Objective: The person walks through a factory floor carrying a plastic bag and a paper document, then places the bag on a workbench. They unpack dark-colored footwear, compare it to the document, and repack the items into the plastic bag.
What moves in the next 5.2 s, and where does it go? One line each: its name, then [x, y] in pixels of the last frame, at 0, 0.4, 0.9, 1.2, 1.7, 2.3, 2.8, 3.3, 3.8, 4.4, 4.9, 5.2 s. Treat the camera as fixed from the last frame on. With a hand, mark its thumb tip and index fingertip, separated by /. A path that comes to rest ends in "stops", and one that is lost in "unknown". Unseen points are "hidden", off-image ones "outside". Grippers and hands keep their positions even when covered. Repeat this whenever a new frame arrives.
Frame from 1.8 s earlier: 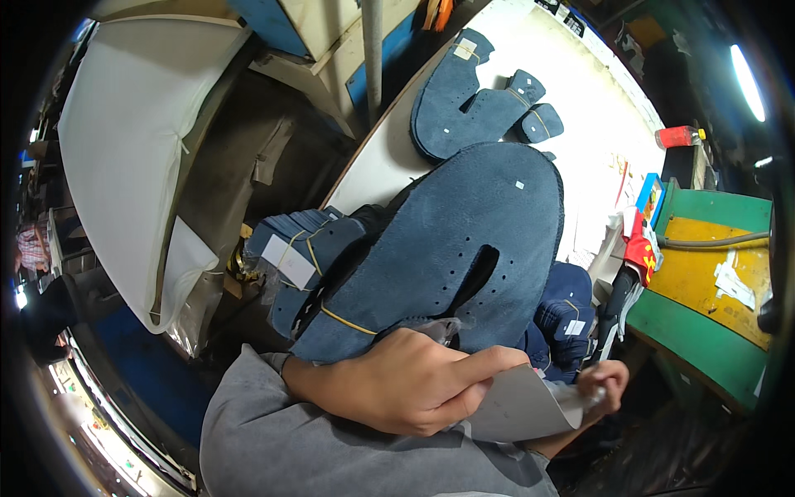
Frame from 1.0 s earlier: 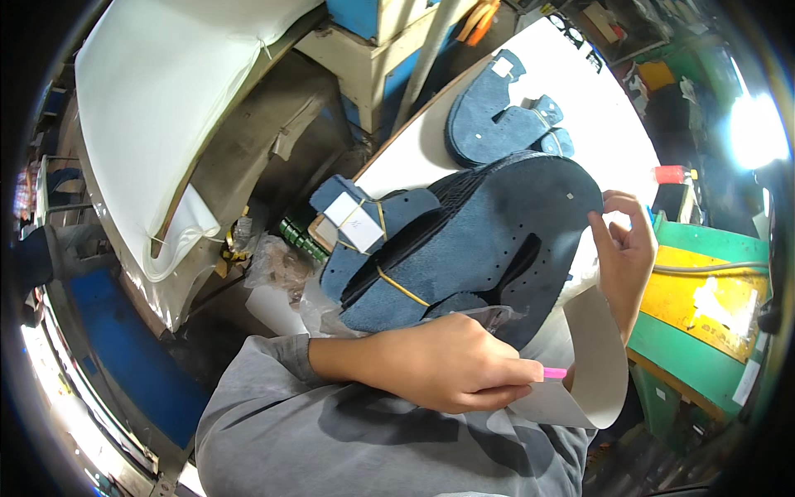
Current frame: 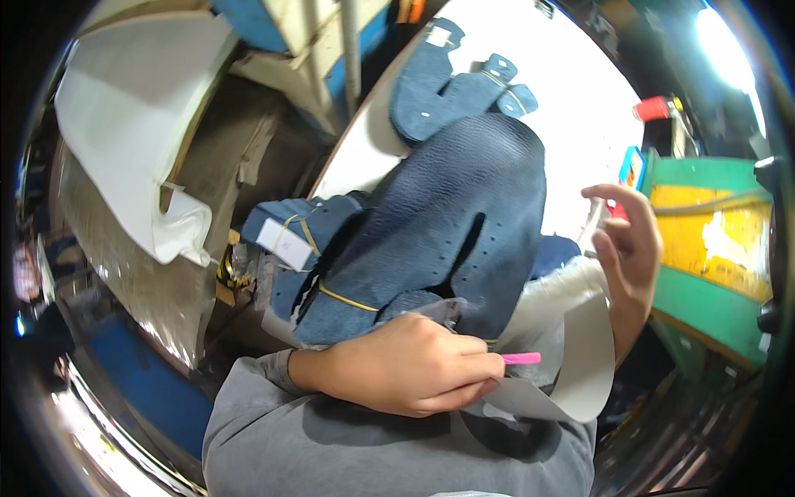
white paper sheet: [578, 385] [575, 388] [571, 382] [523, 344] [531, 319] [538, 332] [551, 310] [552, 307] [550, 310] [553, 308] [556, 291] [561, 299]
pink pen: [519, 359] [505, 354] [493, 348] [493, 348] [492, 349] [490, 349] [502, 350] stops
bundle of blue shoe uppers: [435, 97] [435, 97] [435, 97] [435, 97] [437, 89] [452, 89] [448, 92] [437, 97] stops
left hand: [482, 390]/[483, 379] [472, 374]/[479, 372] [468, 375]/[465, 368] [472, 376]/[452, 368] [473, 377]/[479, 359] [481, 384]/[463, 366] [482, 384]/[471, 369] [482, 388]/[469, 370] [479, 390]/[472, 371] [477, 390]/[467, 370] [484, 390]/[474, 374] [478, 389]/[468, 373]
right hand: [592, 237]/[601, 186] [560, 234]/[533, 199] [563, 212]/[551, 192] [502, 147]/[504, 126] [449, 120]/[434, 101] [512, 92]/[498, 86] [509, 96]/[498, 89] [467, 139]/[451, 128] [466, 140]/[450, 126] [463, 122]/[456, 114] [510, 76]/[512, 65] [481, 106]/[481, 105]

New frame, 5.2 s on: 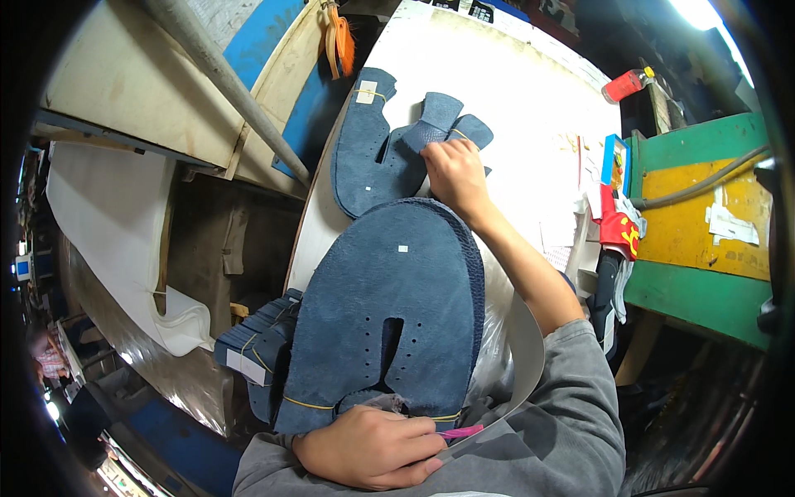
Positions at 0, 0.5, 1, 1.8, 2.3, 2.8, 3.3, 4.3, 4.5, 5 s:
white paper sheet: [527, 367] [530, 366] [491, 415] [471, 417] [497, 412] [495, 413] [495, 411] [456, 417] [455, 421] [484, 416]
pink pen: [462, 432] [460, 429] hidden hidden hidden [439, 427] [437, 426] hidden hidden hidden
bundle of blue shoe uppers: [383, 159] [382, 155] [376, 149] [368, 143] [391, 113] [392, 122] [384, 128] [399, 118] [381, 138] [391, 119]
left hand: [437, 465]/[431, 448] [435, 461]/[428, 444] [442, 455]/[425, 442] [442, 438]/[436, 427] [426, 458]/[420, 446] [426, 458]/[411, 450] [426, 458]/[410, 449] [435, 442]/[442, 423] [438, 440]/[442, 419] [434, 443]/[420, 430]
right hand: [427, 155]/[427, 155] [484, 119]/[484, 100] [396, 200]/[385, 177] [404, 192]/[386, 170] [434, 55]/[434, 58] [440, 56]/[436, 79] [418, 87]/[420, 99] [449, 99]/[442, 96] [425, 124]/[418, 95] [424, 105]/[428, 102]

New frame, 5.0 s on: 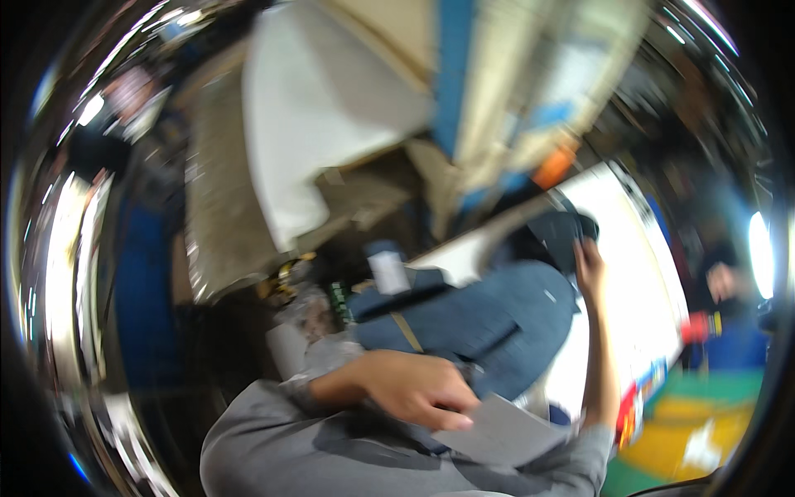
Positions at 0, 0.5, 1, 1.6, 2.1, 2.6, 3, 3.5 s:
white paper sheet: [509, 432] [527, 428] [537, 423] [485, 456] [531, 433] [543, 454] [525, 495] [537, 334]
pink pen: hidden hidden hidden hidden hidden hidden [460, 423] [365, 388]
left hand: [465, 429]/[444, 422] [449, 418]/[452, 421] [489, 399]/[478, 414] [489, 410]/[484, 418] [459, 392]/[452, 396] [461, 387]/[455, 391] [443, 443]/[431, 432] [341, 401]/[358, 416]
right hand: [576, 247]/[578, 248] [618, 233]/[612, 237] [556, 280]/[557, 272] [542, 291]/[546, 278] [586, 337]/[568, 331] [594, 467]/[601, 447] [599, 496]/[602, 477] [562, 428]/[567, 414]

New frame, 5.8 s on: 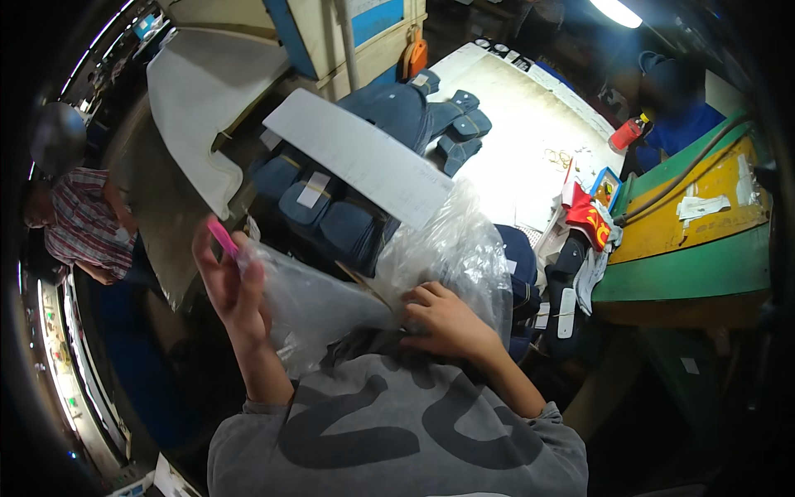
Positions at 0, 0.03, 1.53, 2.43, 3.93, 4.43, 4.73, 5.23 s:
pink pen: [224, 237] [218, 237] [321, 400] hidden [372, 412] [344, 391] [366, 402] [426, 396]
clear plastic bag: [450, 255] [450, 255] [442, 289] [404, 396] [467, 360] [495, 340] [513, 340] [495, 394]
clear plastic bag: [317, 304] [314, 305] [338, 381] hidden [350, 396] [390, 425] [401, 438] [384, 415]
left hand: [262, 266]/[218, 221] [246, 259]/[210, 219] [328, 407]/[326, 395] [359, 405]/[369, 400] [399, 423]/[388, 403] [365, 391]/[366, 378] [391, 395]/[369, 364] [432, 395]/[444, 387]
right hand: [403, 337]/[402, 305] [406, 336]/[405, 310] [484, 255]/[468, 234] [487, 416]/[475, 404] [541, 411]/[547, 370] [603, 395]/[606, 367] [610, 394]/[603, 376] [562, 446]/[570, 419]

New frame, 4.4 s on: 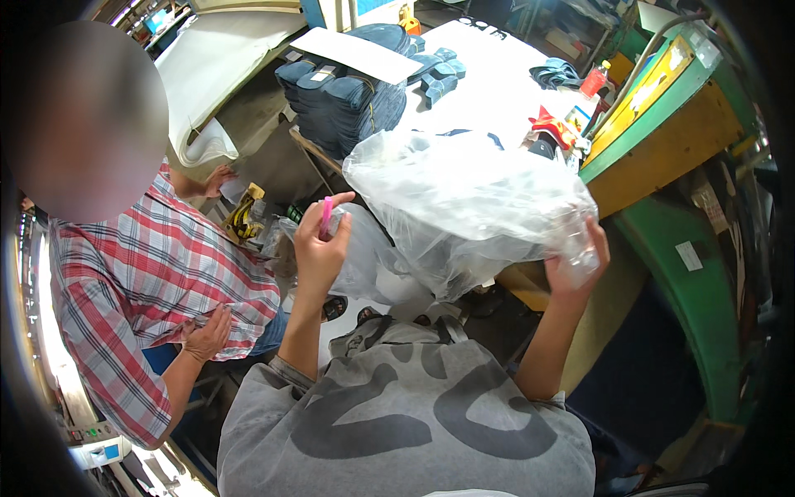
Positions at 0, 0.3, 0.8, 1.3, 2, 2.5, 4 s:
pink pen: [327, 215] [344, 221] [406, 241] [281, 255] [408, 261] [432, 304] [262, 267]
clear plastic bag: [472, 205] [493, 215] [476, 245] [402, 259] [371, 267] [411, 219] [375, 165]
clear plastic bag: [366, 261] [377, 271] [362, 257] hidden hidden [431, 303] [279, 236]
left hand: [345, 220]/[347, 201] [369, 212]/[351, 175] [412, 244]/[422, 227] [306, 248]/[315, 234] [421, 245]/[437, 224] [423, 319]/[444, 282] [276, 271]/[275, 246]
right hand: [589, 236]/[583, 208] [601, 251]/[586, 231] [557, 281]/[555, 241] [425, 149]/[401, 121] [431, 280]/[438, 229] [485, 200]/[465, 198] [378, 155]/[364, 150]

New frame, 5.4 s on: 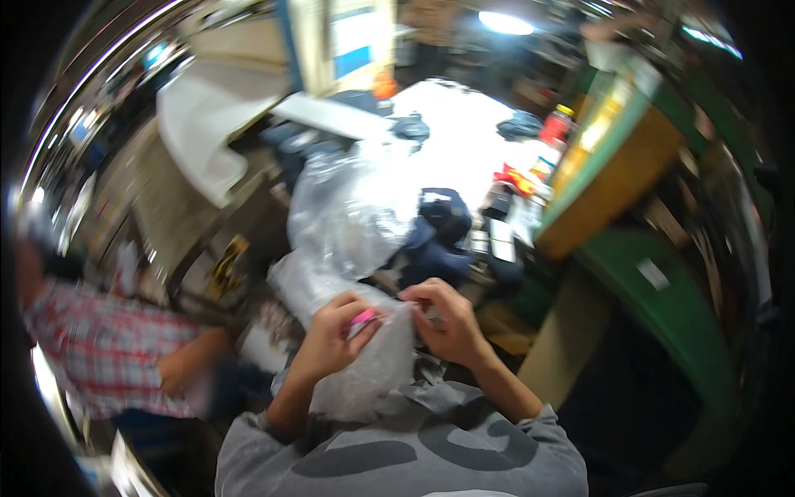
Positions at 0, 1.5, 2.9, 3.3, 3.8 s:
pink pen: [364, 318] [407, 214] [399, 200] [414, 188] [406, 194]
clear plastic bag: [354, 342] [389, 271] [395, 245] [397, 235] [400, 234]
left hand: [378, 324]/[384, 311] [420, 215]/[425, 224] [413, 207]/[413, 208] [424, 202]/[425, 204] [416, 208]/[425, 203]
right hand: [415, 311]/[410, 298] [441, 249]/[444, 245] [422, 134]/[422, 138] [418, 214]/[432, 204] [447, 215]/[439, 214]

